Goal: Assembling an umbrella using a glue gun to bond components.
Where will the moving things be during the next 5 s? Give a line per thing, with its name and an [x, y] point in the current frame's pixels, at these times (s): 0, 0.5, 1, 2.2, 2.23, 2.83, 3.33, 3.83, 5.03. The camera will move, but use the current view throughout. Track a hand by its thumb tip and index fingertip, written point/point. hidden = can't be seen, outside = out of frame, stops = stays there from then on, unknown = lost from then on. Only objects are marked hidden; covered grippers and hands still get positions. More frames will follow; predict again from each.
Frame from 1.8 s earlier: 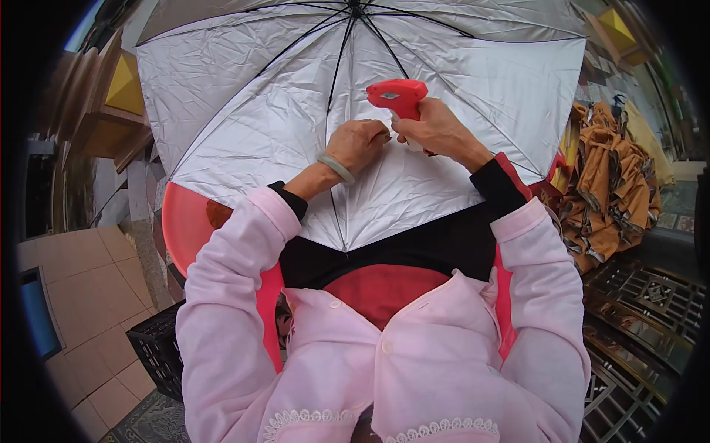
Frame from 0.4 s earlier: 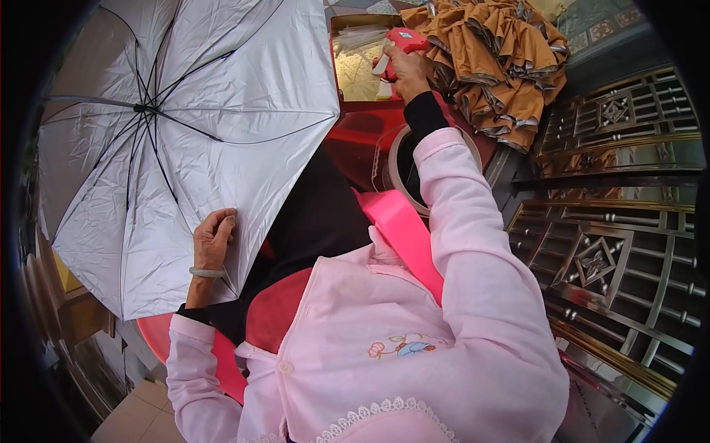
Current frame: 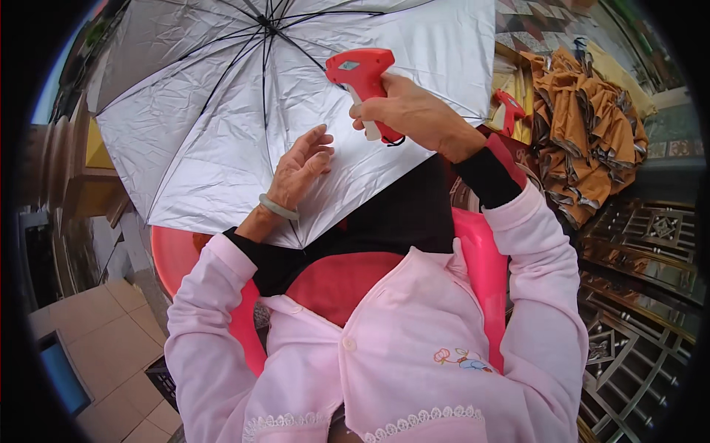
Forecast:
open silver umbrella: [277, 94] [272, 77] [305, 44] [315, 52] [311, 52] [281, 79] [271, 163] stops
red tagging gun: [364, 82] [293, 154] [295, 160] [301, 163] [298, 165] [292, 161] [287, 151] [287, 150] [317, 149]
clear plastic fastener strip: hidden hidden hidden [525, 53] [525, 51] [452, 26] [330, 111] [343, 99] [343, 83]
left hand: [324, 151]/[326, 129] [306, 143]/[317, 143] [299, 157]/[313, 156] [305, 163]/[315, 162] [306, 164]/[315, 163] [305, 161]/[320, 154] [296, 138]/[319, 133] [301, 140]/[326, 137] [335, 164]/[328, 153]
right hand: [364, 109]/[361, 102] [364, 99]/[359, 91] [518, 76]/[519, 77] [521, 66]/[523, 64] [522, 64]/[523, 63] [464, 49]/[455, 50] [335, 130]/[334, 133] [349, 111]/[341, 112] [337, 110]/[338, 104]

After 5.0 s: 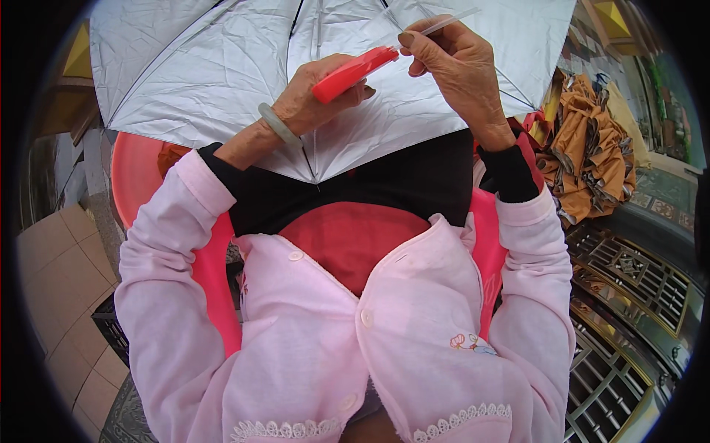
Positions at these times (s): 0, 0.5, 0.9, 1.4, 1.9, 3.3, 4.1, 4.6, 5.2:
open silver umbrella: [327, 55] [327, 55] [327, 55] [327, 18] [327, 18] [339, 39] [347, 50] stops
red tagging gun: [353, 74] [356, 80] [367, 57] outside outside [366, 4] [359, 1] outside outside
clear plastic fastener strip: [427, 17] [406, 24] outside outside outside outside outside outside outside
left hand: [368, 97]/[364, 83] [368, 99]/[365, 78] [379, 67]/[374, 66] [305, 69]/[307, 54] outside outside outside/[323, 1] outside/[325, 3] [310, 3]/[309, 0]
right hand: [409, 38]/[408, 34] [400, 47]/[400, 43] [351, 87]/[353, 71] outside outside [353, 2]/[345, 6] outside/[337, 2] outside/[334, 2] outside

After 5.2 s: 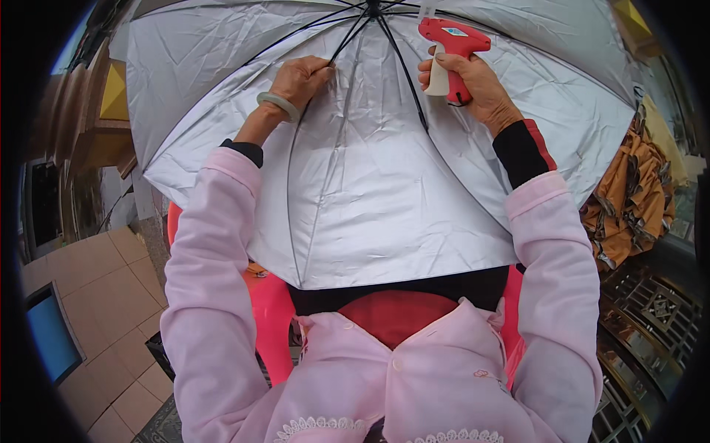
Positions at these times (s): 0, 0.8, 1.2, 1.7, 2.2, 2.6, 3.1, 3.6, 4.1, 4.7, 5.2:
open silver umbrella: [372, 111] [370, 98] [371, 102] [378, 109] [374, 102] [371, 90] [404, 95] [382, 94] [395, 92] [394, 97] [397, 100]
red tagging gun: [454, 50] [396, 64] [396, 60] [393, 60] [389, 52] [439, 41] [476, 72] [461, 58] [422, 49] [422, 51] [416, 48]
clear plastic fastener strip: [427, 9] hidden hidden hidden hidden outside [459, 19] hidden hidden outside outside
left hand: [327, 67]/[327, 63] [347, 64]/[344, 59] [350, 62]/[352, 60] [351, 62]/[355, 60] [351, 64]/[351, 66] [348, 63]/[347, 64] [369, 59]/[359, 38] [357, 67]/[355, 60] [373, 49]/[367, 50] [369, 50]/[368, 50] [365, 50]/[365, 53]
right hand: [440, 55]/[427, 55] [379, 69]/[374, 71] [383, 59]/[372, 63] [379, 59]/[368, 62] [372, 54]/[364, 59] [430, 49]/[417, 52] [463, 77]/[449, 77] [447, 65]/[439, 62] [405, 51]/[400, 54] [414, 46]/[399, 50] [405, 44]/[389, 49]

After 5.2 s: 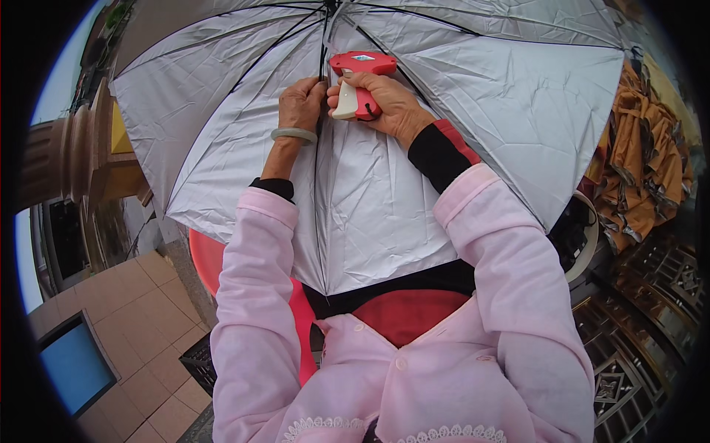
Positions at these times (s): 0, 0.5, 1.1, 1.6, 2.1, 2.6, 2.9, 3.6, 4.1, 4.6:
open silver umbrella: [361, 122] [357, 121] [354, 120] [355, 119] [352, 107] [346, 110] [343, 103] [347, 51] [346, 50] [347, 59]
red tagging gun: hidden hidden hidden hidden hidden hidden hidden [575, 130] [564, 120] [577, 117]
red tagging gun: [362, 74] [360, 75] [356, 73] [354, 71] [390, 61] [415, 61] [438, 21] [555, 101] [534, 108] hidden
clear plastic fastener strip: [336, 28] [333, 29] [328, 27] [326, 27] [355, 25] hidden hidden hidden hidden hidden
left hand: [322, 84]/[324, 85] [321, 85]/[323, 84] [320, 86]/[322, 84] [324, 85]/[327, 87] [324, 93]/[322, 97] [340, 128]/[327, 127] [324, 121]/[315, 124] [316, 118]/[306, 122] [313, 125]/[305, 130] [327, 131]/[316, 131]
right hand: [349, 74]/[339, 80] [347, 77]/[338, 81] [343, 77]/[334, 82] [340, 76]/[332, 81] [379, 66]/[371, 73] [404, 64]/[394, 67] [421, 27]/[414, 32] [546, 100]/[544, 102] [544, 113]/[556, 118] [566, 119]/[574, 129]

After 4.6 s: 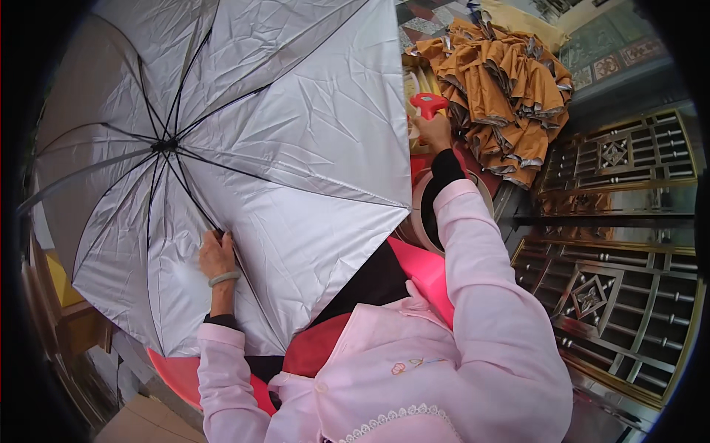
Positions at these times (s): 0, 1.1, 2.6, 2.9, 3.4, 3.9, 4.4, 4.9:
open silver umbrella: [216, 161] [234, 208] [238, 211] [229, 205] [232, 204] [247, 196] stops
red tagging gun: [428, 106] [234, 218] [240, 223] [246, 195] [252, 213] stops
left hand: [227, 230]/[218, 234] [225, 211]/[225, 210] [226, 213]/[226, 209] [204, 220]/[205, 219] [198, 216]/[192, 215] [231, 201]/[233, 203] [230, 202]/[233, 202] [236, 203]/[241, 206]
right hand: [418, 114]/[431, 117] [240, 224]/[240, 219] [239, 222]/[237, 221] [251, 200]/[254, 193] [253, 217]/[255, 213] [247, 214]/[249, 209] stops

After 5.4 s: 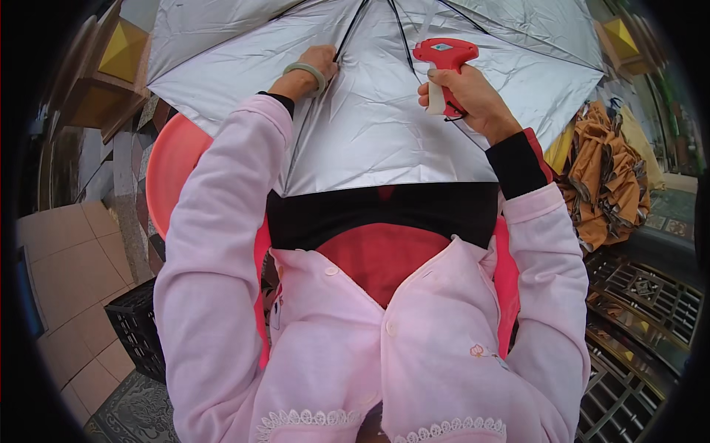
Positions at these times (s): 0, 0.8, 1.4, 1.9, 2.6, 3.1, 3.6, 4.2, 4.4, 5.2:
open silver umbrella: [372, 72] [392, 80] [389, 78] [389, 80] [394, 77] [387, 69] [387, 72] [401, 84] [400, 80] [394, 82]
red tagging gun: [445, 63] [420, 77] [418, 80] [418, 81] [415, 79] [453, 67] [440, 87] [423, 80] stops
left hand: [331, 62]/[328, 60] [377, 68]/[371, 70] [382, 70]/[381, 72] [383, 68]/[380, 72] [386, 71]/[387, 78] [337, 56]/[334, 55] [374, 69]/[360, 67] [391, 67]/[386, 68] [387, 64]/[384, 65] [385, 66]/[387, 69]
right hand: [431, 74]/[428, 76] [403, 80]/[402, 82] [408, 78]/[399, 80] [410, 77]/[400, 80] [402, 80]/[396, 80] [438, 81]/[437, 82] [429, 91]/[426, 93] [410, 80]/[407, 79] [412, 74]/[404, 75] [410, 77]/[399, 80]

